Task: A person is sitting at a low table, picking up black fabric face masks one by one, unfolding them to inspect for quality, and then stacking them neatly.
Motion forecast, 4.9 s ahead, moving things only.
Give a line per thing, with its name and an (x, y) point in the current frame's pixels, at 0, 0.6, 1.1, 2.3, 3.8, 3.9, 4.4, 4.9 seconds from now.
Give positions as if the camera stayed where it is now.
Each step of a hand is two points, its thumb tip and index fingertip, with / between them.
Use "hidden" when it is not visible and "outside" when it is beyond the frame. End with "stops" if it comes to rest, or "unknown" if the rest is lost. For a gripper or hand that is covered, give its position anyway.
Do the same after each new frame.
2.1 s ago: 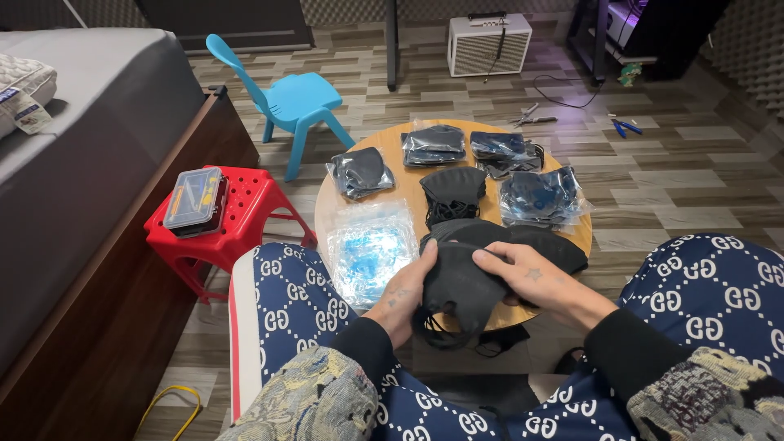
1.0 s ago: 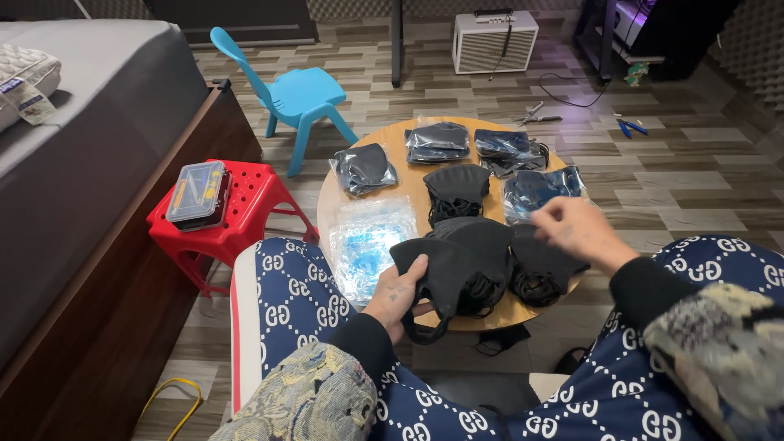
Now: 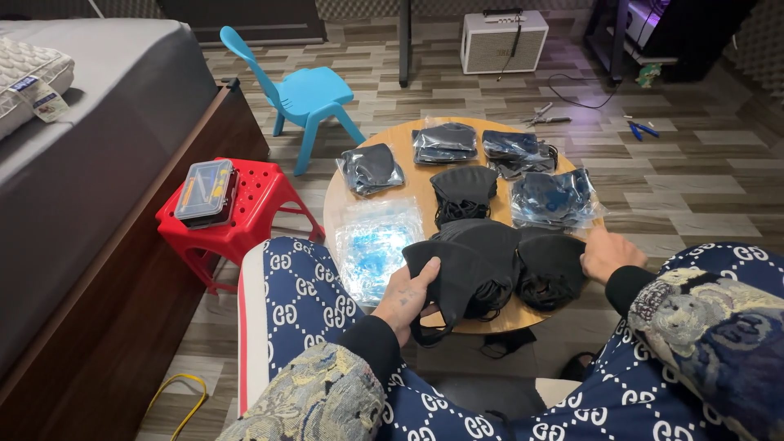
stack of black face masks: (443, 276) (445, 276) (446, 282) (471, 282) (453, 277) stops
black face mask: (551, 257) (589, 256) (482, 277) (479, 280) hidden hidden hidden hidden
black face mask: hidden hidden hidden (553, 253) (553, 253) (553, 253) (552, 259) (575, 248)
left hand: (441, 252)/(440, 261) (435, 256)/(442, 259) (452, 253)/(449, 264) (443, 233)/(458, 238) (447, 254)/(438, 259) (448, 254)/(438, 258) (441, 260)/(451, 265) (439, 257)/(446, 257)
right hand: (584, 258)/(599, 252) (616, 221)/(614, 216) (504, 249)/(496, 250) (494, 254)/(490, 272) (558, 271)/(595, 248) (560, 271)/(598, 251) (585, 262)/(611, 245) (608, 217)/(609, 215)

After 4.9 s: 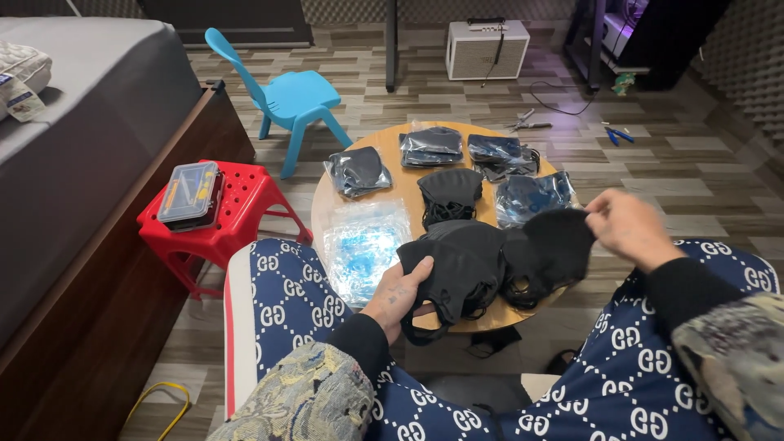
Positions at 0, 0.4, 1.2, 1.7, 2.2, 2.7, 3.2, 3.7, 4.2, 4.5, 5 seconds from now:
stack of black face masks: (441, 274) (438, 272) (450, 283) (461, 285) (463, 282) (459, 280) (439, 274) stops
black face mask: (559, 246) (556, 236) (460, 275) (466, 277) (466, 273) (464, 269) hidden hidden hidden hidden hidden
black face mask: hidden hidden hidden (545, 250) (545, 250) (545, 250) (545, 250) (545, 250) (539, 251) (543, 253) (573, 228)
left hand: (429, 257)/(436, 258) (427, 256)/(434, 258) (439, 237)/(441, 252) (445, 240)/(446, 257) (425, 231)/(444, 230) (454, 240)/(463, 250) (432, 251)/(431, 260) (434, 251)/(430, 259) (436, 251)/(430, 260) (436, 251)/(430, 260) (429, 255)/(435, 257)
right hand: (589, 218)/(589, 215) (593, 208)/(585, 198) (484, 257)/(493, 258) (475, 252)/(477, 259) (480, 252)/(473, 275) (477, 247)/(472, 263) (535, 237)/(540, 238) (544, 271)/(572, 251) (559, 263)/(582, 244) (564, 248)/(567, 235) (597, 202)/(585, 205)

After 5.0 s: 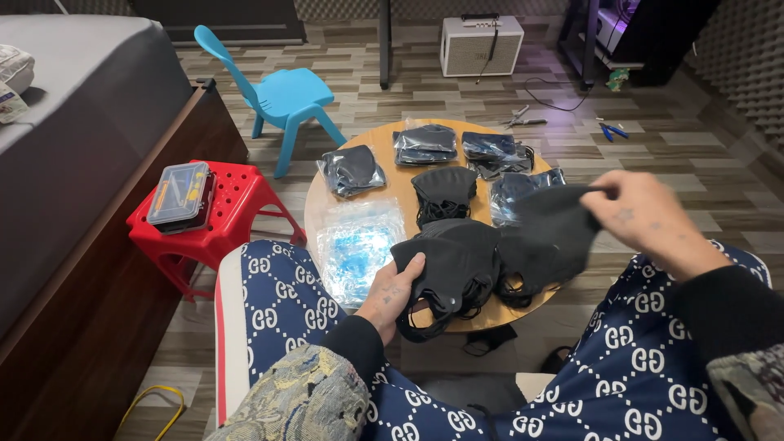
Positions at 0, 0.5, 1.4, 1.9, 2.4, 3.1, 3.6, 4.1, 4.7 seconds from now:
stack of black face masks: (434, 272) (440, 281) (454, 284) (456, 277) (452, 277) (435, 273) (434, 269) (433, 271) (437, 276)
black face mask: (551, 233) (448, 277) (454, 278) (457, 269) (454, 268) hidden hidden hidden hidden
black face mask: hidden hidden (531, 246) (531, 246) (531, 246) (531, 246) (531, 246) (526, 238) (496, 253)
left hand: (420, 254)/(427, 256) (445, 247)/(436, 255) (436, 239)/(440, 255) (417, 229)/(437, 226) (441, 237)/(453, 246) (428, 251)/(428, 263) (428, 250)/(430, 261) (425, 253)/(430, 258) (433, 250)/(434, 257)
right hand: (589, 200)/(578, 202) (477, 255)/(484, 250) (467, 245)/(472, 260) (472, 242)/(468, 271) (464, 238)/(462, 262) (540, 258)/(555, 244) (538, 263)/(566, 246) (561, 233)/(563, 228) (528, 245)/(518, 241)

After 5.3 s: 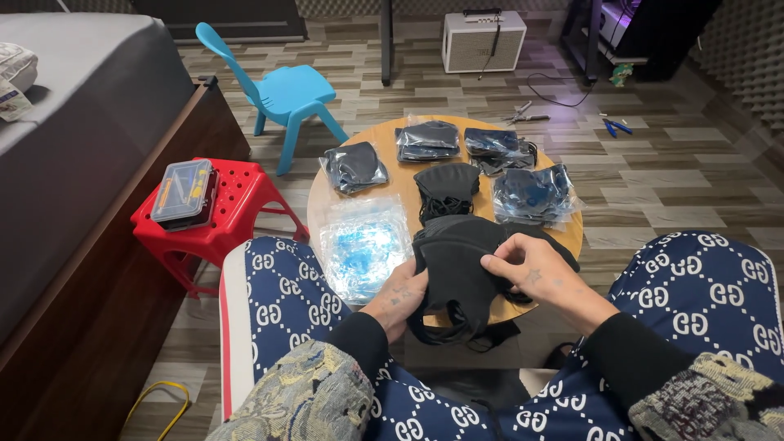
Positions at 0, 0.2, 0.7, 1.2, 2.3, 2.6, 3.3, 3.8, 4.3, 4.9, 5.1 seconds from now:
stack of black face masks: (448, 282) (451, 282) (460, 282) (464, 279) (470, 272) (473, 280) (502, 266) (502, 267) (501, 267) (505, 254) (521, 220)
clear plastic bag: (365, 247) (365, 247) (365, 247) (365, 247) (365, 247) (365, 247) (365, 247) (365, 247) (369, 245) (374, 217) (402, 208)
left hand: (452, 244)/(452, 256) (434, 222)/(451, 250) (437, 231)/(448, 237) (426, 232)/(446, 235) (447, 259)/(438, 245) (457, 271)/(446, 258) (366, 260)/(340, 249) (361, 256)/(332, 251) (355, 244)/(349, 240) (376, 200)/(369, 200) (399, 200)/(389, 198)
right hand: (483, 264)/(495, 264) (484, 261)/(498, 257) (478, 245)/(478, 267) (479, 245)/(478, 278) (470, 255)/(479, 256) (473, 267)/(480, 269) (502, 254)/(512, 255) (509, 255)/(519, 258) (500, 254)/(511, 258) (507, 240)/(510, 245) (523, 202)/(525, 208)

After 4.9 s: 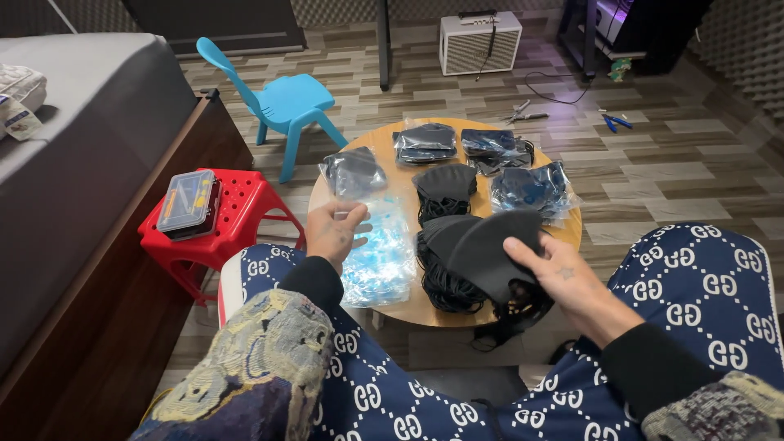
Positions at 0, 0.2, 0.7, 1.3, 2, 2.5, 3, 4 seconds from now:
stack of black face masks: (497, 254) (512, 219) (522, 168) (493, 243) (473, 266) (466, 257) (455, 261) (470, 213)
clear plastic bag: (365, 220) (391, 211) (451, 242) (459, 252) (460, 270) (460, 261) (459, 262) (466, 209)
left hand: (369, 204)/(363, 205) (391, 203)/(382, 202) (443, 229)/(434, 220) (465, 236)/(456, 222) (474, 246)/(464, 206) (453, 251)/(441, 245) (465, 251)/(450, 254) (445, 204)/(444, 212)
right hand: (498, 239)/(503, 245) (512, 201)/(515, 207) (520, 154)/(520, 153) (481, 239)/(486, 235) (479, 268)/(482, 270) (480, 248)/(488, 260) (466, 255)/(469, 261) (481, 244)/(481, 252)

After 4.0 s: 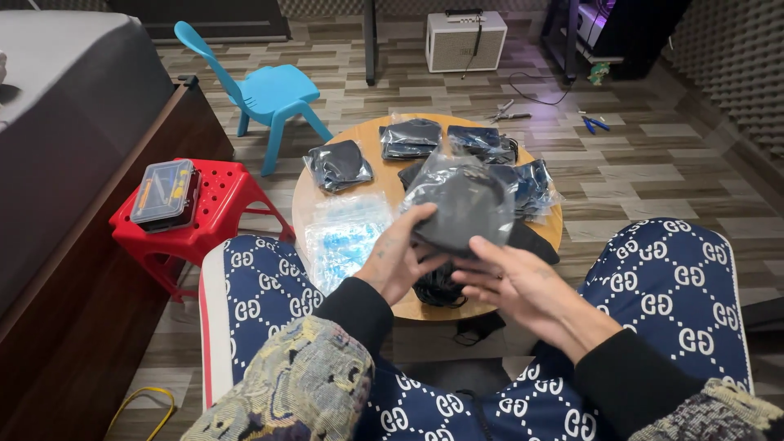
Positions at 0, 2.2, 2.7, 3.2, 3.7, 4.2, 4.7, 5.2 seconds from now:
left hand: (439, 198)/(436, 207) (393, 248)/(386, 249) (393, 251)/(384, 251) (376, 218)/(363, 256) (380, 226)/(364, 257) (387, 230)/(377, 270) (391, 237)/(381, 276) (434, 224)/(411, 238)

